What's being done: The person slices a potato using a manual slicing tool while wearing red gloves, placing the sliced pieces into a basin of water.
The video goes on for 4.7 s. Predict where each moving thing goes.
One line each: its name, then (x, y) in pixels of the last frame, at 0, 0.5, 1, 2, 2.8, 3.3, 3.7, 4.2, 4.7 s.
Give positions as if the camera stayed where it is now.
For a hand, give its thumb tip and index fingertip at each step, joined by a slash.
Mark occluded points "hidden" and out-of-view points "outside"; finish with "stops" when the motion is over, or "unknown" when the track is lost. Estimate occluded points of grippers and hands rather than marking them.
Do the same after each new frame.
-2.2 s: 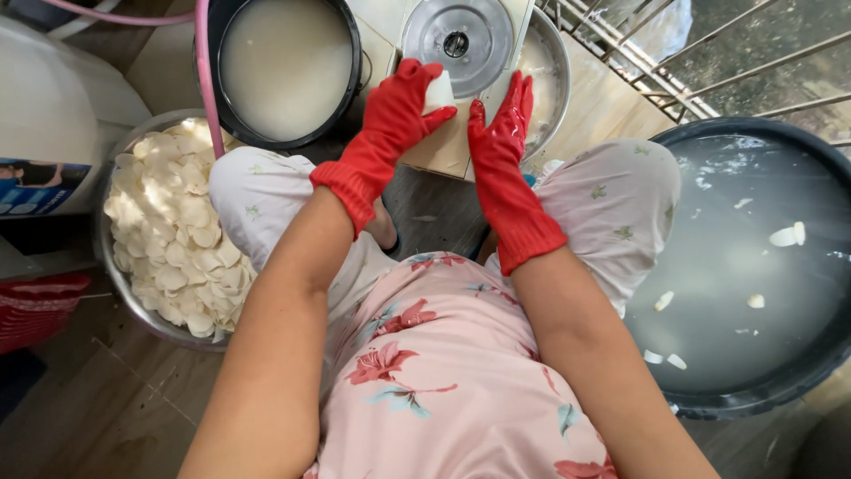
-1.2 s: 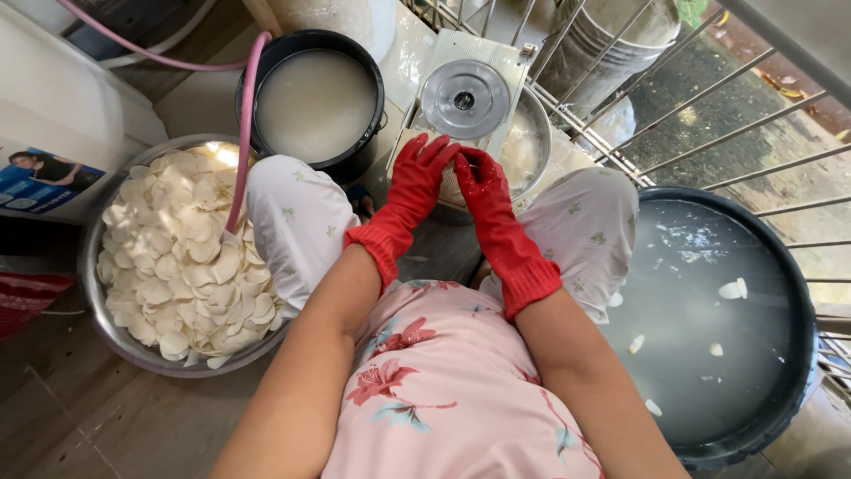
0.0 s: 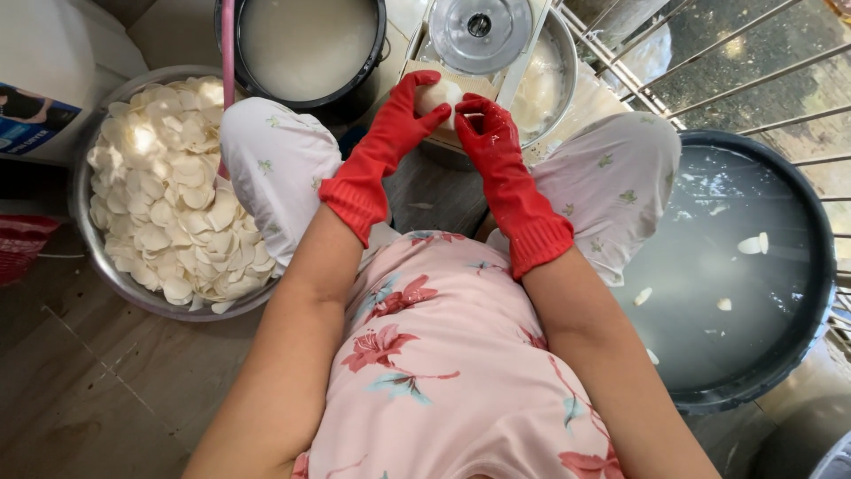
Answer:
peeled white potato: (440, 97) (442, 101) (452, 90) (461, 97) (476, 35) (476, 34) (468, 74) (472, 28) (459, 101)
left hand: (447, 111)/(437, 81) (460, 119)/(435, 83) (471, 111)/(445, 64) (475, 113)/(462, 61) (497, 48)/(470, 8) (494, 47)/(467, 4) (483, 92)/(460, 47) (495, 36)/(459, 2) (472, 120)/(449, 75)
right hand: (456, 118)/(457, 107) (466, 111)/(461, 92) (506, 62)/(549, 41) (495, 59)/(535, 57) (500, 53)/(537, 55) (500, 59)/(534, 58) (500, 59)/(535, 60) (495, 53)/(535, 60) (492, 58)/(530, 61)

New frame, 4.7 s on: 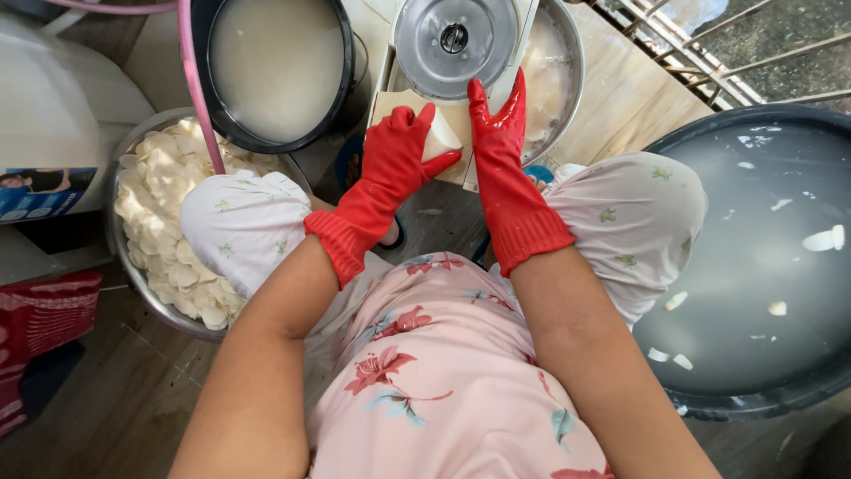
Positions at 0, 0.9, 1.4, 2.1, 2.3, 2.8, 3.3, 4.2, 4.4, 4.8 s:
peeled white potato: (440, 136) (452, 57) (434, 116) (445, 87) (457, 95) (424, 128) (429, 132) (438, 112) (448, 50) (436, 109)
left hand: (457, 154)/(426, 108) (477, 65)/(433, 25) (460, 133)/(416, 90) (474, 104)/(431, 60) (474, 117)/(453, 67) (448, 139)/(405, 92) (435, 151)/(424, 94) (453, 105)/(438, 86) (464, 47)/(443, 26) (449, 105)/(436, 89)
right hand: (472, 83)/(523, 70) (482, 79)/(527, 68) (480, 79)/(526, 70) (458, 106)/(522, 67) (464, 106)/(520, 69) (483, 92)/(521, 74) (467, 85)/(522, 79) stops

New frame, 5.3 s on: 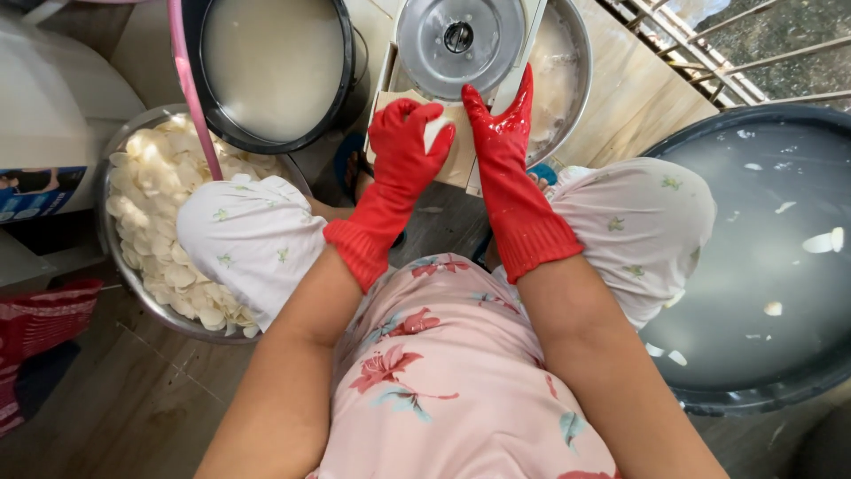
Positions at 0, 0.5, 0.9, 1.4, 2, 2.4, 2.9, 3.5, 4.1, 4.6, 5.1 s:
peeled white potato: (435, 130) (437, 124) (450, 52) (452, 35) (448, 50) (448, 64) (442, 99) (444, 84) (445, 66) (444, 101) (457, 42)
left hand: (448, 125)/(436, 109) (450, 120)/(438, 103) (466, 52)/(449, 33) (468, 34)/(450, 14) (460, 53)/(445, 34) (464, 58)/(450, 44) (458, 94)/(446, 79) (459, 78)/(446, 66) (460, 62)/(444, 47) (458, 98)/(450, 82) (475, 43)/outside
right hand: (464, 88)/(529, 63) (465, 86)/(531, 63) (464, 85)/(530, 63) (464, 85)/(531, 61) (463, 85)/(533, 58) (461, 84)/(537, 58) (461, 90)/(538, 60) (460, 87)/(538, 59) (459, 85)/(540, 54) stops

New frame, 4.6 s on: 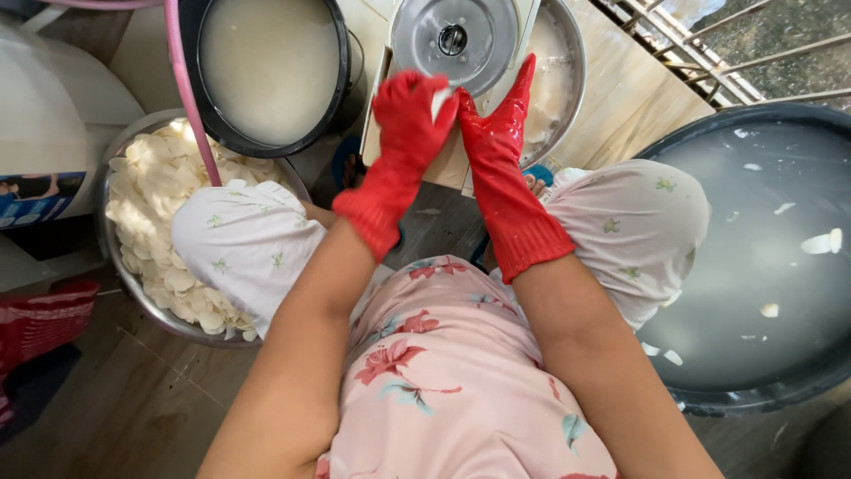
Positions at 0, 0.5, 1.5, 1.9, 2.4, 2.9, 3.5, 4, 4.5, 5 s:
peeled white potato: (439, 101) (450, 42) hidden hidden hidden hidden (424, 120) (419, 128) (438, 25) (442, 42)
left hand: (452, 98)/(444, 82) (468, 43)/outside (453, 105)/(444, 81) (462, 41)/(452, 25) (464, 39)/(455, 25) outside/(448, 9) (447, 121)/(410, 91) (441, 113)/(428, 112) (461, 22)/(437, 1) (458, 41)/(444, 16)

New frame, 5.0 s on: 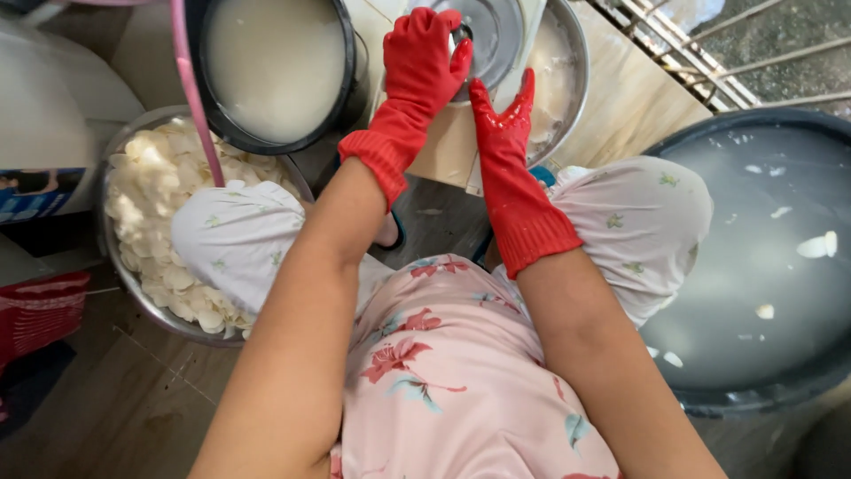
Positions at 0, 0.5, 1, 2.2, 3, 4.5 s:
peeled white potato: (451, 44) (460, 51) hidden (444, 104) (442, 117) (446, 75)
left hand: (466, 44)/(453, 19) (470, 47)/(465, 25) (471, 58)/(466, 33) (461, 115)/(430, 77) (461, 134)/(428, 109) (456, 76)/(439, 53)

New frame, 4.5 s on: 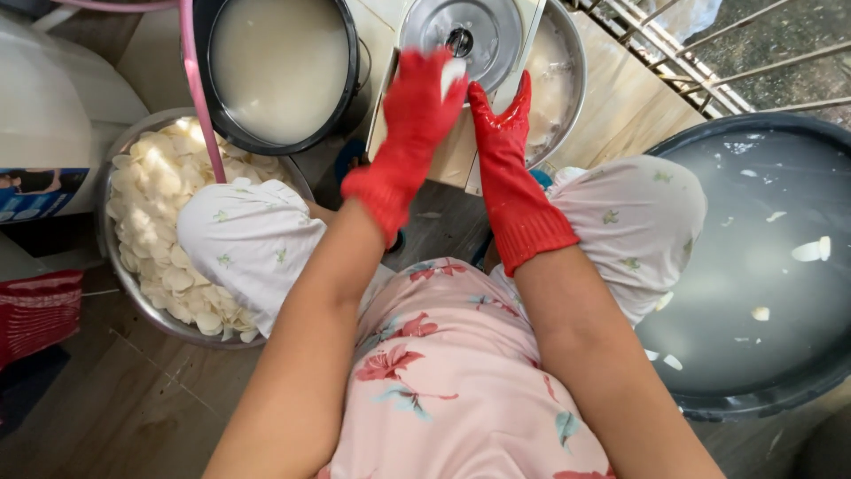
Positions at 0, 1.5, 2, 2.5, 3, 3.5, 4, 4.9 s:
peeled white potato: (452, 76) (459, 41) (465, 40) (465, 48) (460, 60) (456, 74) (450, 92) hidden
left hand: (461, 77)/(445, 54) (471, 43)/(450, 22) (477, 40)/(456, 23) (475, 47)/(457, 27) (470, 58)/(452, 39) (467, 74)/(450, 52) (460, 93)/(444, 71) (446, 103)/(452, 80)

